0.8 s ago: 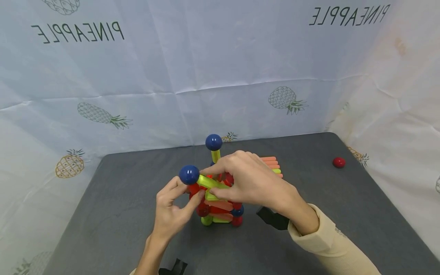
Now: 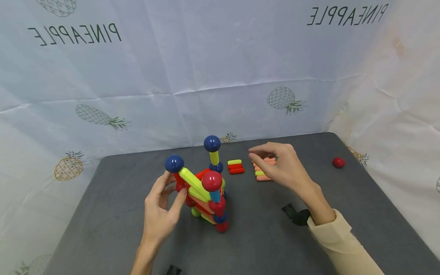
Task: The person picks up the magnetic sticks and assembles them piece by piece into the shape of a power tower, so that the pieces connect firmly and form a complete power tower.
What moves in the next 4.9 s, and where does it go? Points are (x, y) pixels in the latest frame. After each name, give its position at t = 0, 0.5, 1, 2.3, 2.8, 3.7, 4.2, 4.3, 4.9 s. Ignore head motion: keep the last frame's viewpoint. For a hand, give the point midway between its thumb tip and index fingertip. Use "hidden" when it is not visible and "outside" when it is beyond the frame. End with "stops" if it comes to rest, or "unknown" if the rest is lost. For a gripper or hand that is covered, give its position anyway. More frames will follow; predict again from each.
magnetic stick and ball tower: (205, 192) (205, 192) (209, 195) (220, 199) (219, 199) (212, 197) (206, 195) (206, 195) (214, 199)
long yellow-green magnetic stick: (194, 182) (193, 182) (192, 180) hidden (211, 170) (206, 169) (204, 166) (204, 167) (213, 174)
long peach magnetic stick: (265, 178) (265, 178) (267, 183) (214, 178) (219, 190) (207, 191) (197, 187) (197, 187) (196, 183)
left hand: (180, 181) (196, 186) (202, 187) (202, 199) (201, 201) (192, 193) (191, 191) (197, 193) (205, 195)
right hand: (251, 157) (265, 181) (265, 186) (207, 183) (211, 195) (245, 149) (262, 167) (262, 171) (262, 179)

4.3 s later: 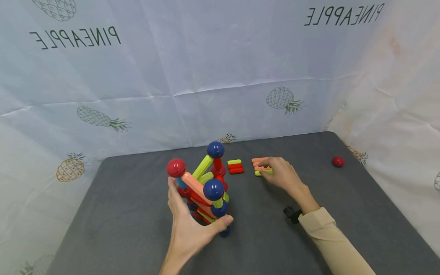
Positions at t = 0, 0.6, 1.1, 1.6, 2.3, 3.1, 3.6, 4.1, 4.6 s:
magnetic stick and ball tower: (206, 195) (214, 199) (219, 200) (219, 200) (218, 201) (220, 201) (213, 201) (192, 200) (192, 199)
long yellow-green magnetic stick: (203, 167) (212, 173) (225, 178) (225, 178) (225, 178) (225, 178) (218, 179) (194, 177) (193, 177)
long peach magnetic stick: (196, 187) (195, 183) (208, 179) (207, 177) (207, 177) (207, 177) (200, 178) (177, 179) (173, 176)
long yellow-green magnetic stick: (264, 173) (262, 174) (264, 180) (255, 140) (216, 195) (219, 197) (212, 198) (187, 197) (185, 197)
left hand: (196, 192) (204, 195) (205, 202) (198, 201) (197, 203) (205, 207) (199, 206) (177, 207) (176, 206)
right hand: (262, 171) (262, 178) (263, 183) (251, 138) (207, 201) (228, 151) (237, 172) (236, 176) (236, 180)

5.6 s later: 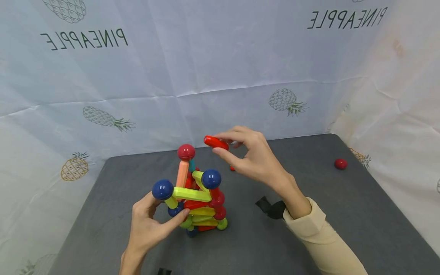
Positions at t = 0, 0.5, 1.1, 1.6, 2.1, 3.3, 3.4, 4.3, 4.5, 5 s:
magnetic stick and ball tower: (196, 199) (195, 200) (196, 199) (189, 196) (185, 195) (209, 198) (212, 198) stops
long yellow-green magnetic stick: (198, 176) hidden hidden (197, 174) hidden (212, 193) stops
long peach magnetic stick: (181, 176) (181, 176) (181, 176) (181, 168) (179, 166) (209, 172) (213, 174) hidden hidden (221, 173)
long yellow-green magnetic stick: (192, 195) (192, 195) (192, 195) (183, 194) (178, 192) (196, 179) (199, 180) hidden hidden (206, 171)
short red magnetic stick: (217, 143) (181, 181) (186, 183) (177, 182) (171, 180) (189, 174) (192, 172) (200, 166) stops
short red magnetic stick: (233, 168) (233, 168) (233, 168) (233, 168) (233, 168) (235, 147) (231, 137) (210, 180) (211, 182) (213, 183)
left hand: (180, 205) (180, 201) (180, 202) (171, 195) (171, 191) (203, 204) (203, 208) (210, 201) stops
right hand: (214, 150) (179, 189) (184, 194) (204, 155) (232, 158) (231, 151) (228, 142) (204, 188) (205, 191) (216, 163)

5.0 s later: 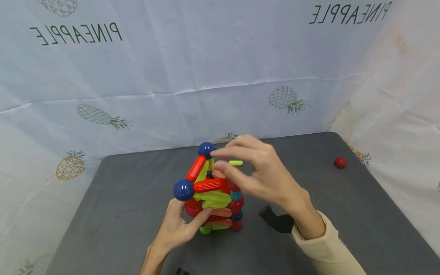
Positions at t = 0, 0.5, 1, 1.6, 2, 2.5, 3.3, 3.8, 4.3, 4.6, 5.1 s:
magnetic stick and ball tower: (212, 197) (212, 197) (212, 196) (213, 196) (215, 196) (216, 197) (216, 196) (217, 199) (221, 193) (227, 194) (229, 194)
long yellow-green magnetic stick: (212, 197) (212, 197) (212, 197) (212, 197) (212, 197) (212, 197) (218, 197) (225, 201) hidden hidden hidden
long yellow-green magnetic stick: (203, 173) (203, 173) (203, 173) (203, 173) (203, 173) (203, 173) (205, 174) (205, 183) (217, 199) (226, 195) (229, 195)
short red magnetic stick: (197, 168) (197, 168) (197, 168) (197, 168) (197, 168) (197, 168) (198, 170) (198, 181) (215, 185) (224, 184) (228, 183)
short red magnetic stick: (210, 185) (210, 185) (210, 185) (210, 185) (210, 185) (210, 185) (215, 185) (221, 189) (237, 173) (240, 166) (241, 164)
short yellow-green magnetic stick: (236, 163) (236, 163) (235, 168) (229, 141) (222, 154) (223, 157) (222, 163) (218, 166) (216, 162) stops
long peach magnetic stick: (271, 169) (271, 169) (271, 169) (271, 169) (271, 169) (271, 169) (271, 169) (265, 168) (267, 171) (262, 143) (240, 125)
left hand: (209, 201) (208, 200) (209, 200) (209, 200) (213, 198) (214, 199) (201, 189) (207, 194) (218, 194) (224, 191) (227, 191)
right hand: (214, 165) (231, 153) (234, 171) (226, 146) (217, 161) (216, 169) (247, 149) (266, 173) (265, 170) (258, 143) (240, 122)

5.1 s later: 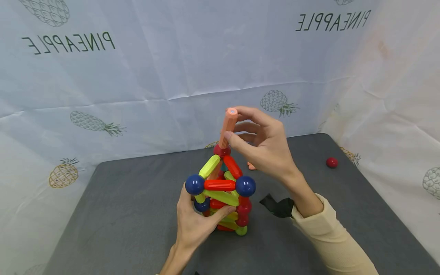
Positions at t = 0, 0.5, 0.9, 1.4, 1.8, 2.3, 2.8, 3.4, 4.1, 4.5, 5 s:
long peach magnetic stick: (214, 173) (213, 175) (213, 175) (213, 175) (213, 175) (213, 175) (213, 175) (213, 175) (213, 175) (213, 177) (215, 183)
long yellow-green magnetic stick: (221, 197) (223, 198) (223, 198) (223, 198) (223, 198) (223, 198) (223, 198) (223, 198) (223, 198) (224, 200) (237, 189)
short red magnetic stick: (220, 185) (222, 186) (222, 186) (222, 186) (222, 186) (222, 186) (222, 186) (222, 186) (222, 186) (222, 189) (234, 178)
short red magnetic stick: (232, 167) (231, 167) (231, 167) (231, 167) (231, 167) (231, 167) (231, 167) (231, 167) (231, 167) (227, 167) (221, 162)
short yellow-green magnetic stick: (210, 166) (208, 169) (208, 169) (208, 169) (208, 169) (208, 169) (208, 169) (208, 169) (208, 169) (206, 172) (210, 181)
long peach magnetic stick: (228, 128) (217, 136) (217, 138) (217, 138) (217, 138) (217, 138) (217, 138) (217, 138) (217, 138) (215, 141) (204, 145)
long peach magnetic stick: (252, 167) (252, 167) (252, 167) (252, 167) (258, 167) (260, 173) (253, 141) (235, 154) (234, 157) (233, 157) (229, 144)
left hand: (220, 193) (221, 195) (221, 195) (220, 196) (219, 197) (219, 197) (219, 197) (219, 196) (201, 176) (210, 176) (215, 179)
right hand: (230, 125) (216, 140) (222, 137) (257, 150) (261, 169) (255, 173) (252, 142) (235, 155) (254, 137) (258, 161) (260, 172)

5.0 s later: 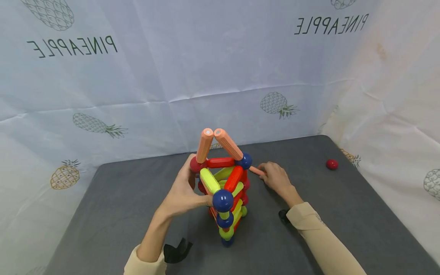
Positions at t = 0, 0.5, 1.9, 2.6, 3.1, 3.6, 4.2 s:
long peach magnetic stick: (216, 184) (219, 190) (230, 190) stops
short red magnetic stick: (234, 179) (232, 163) hidden hidden hidden hidden hidden
short red magnetic stick: (221, 163) (212, 159) (218, 159) stops
short yellow-green magnetic stick: (210, 181) (216, 177) (227, 177) stops
long peach magnetic stick: (204, 146) (199, 148) (211, 148) (211, 153) stops
long peach magnetic stick: (229, 144) (218, 135) (219, 129) stops
long peach magnetic stick: (258, 171) (259, 129) (235, 146) (236, 150) stops
red magnetic ball: (332, 164) (332, 164) (332, 164) (332, 165) (331, 166) (322, 164) (273, 116)
left hand: (215, 180) (214, 182) (214, 145) (208, 179) stops
right hand: (260, 174) (259, 134) (236, 152) (312, 138) (332, 165) (322, 163) (271, 116)

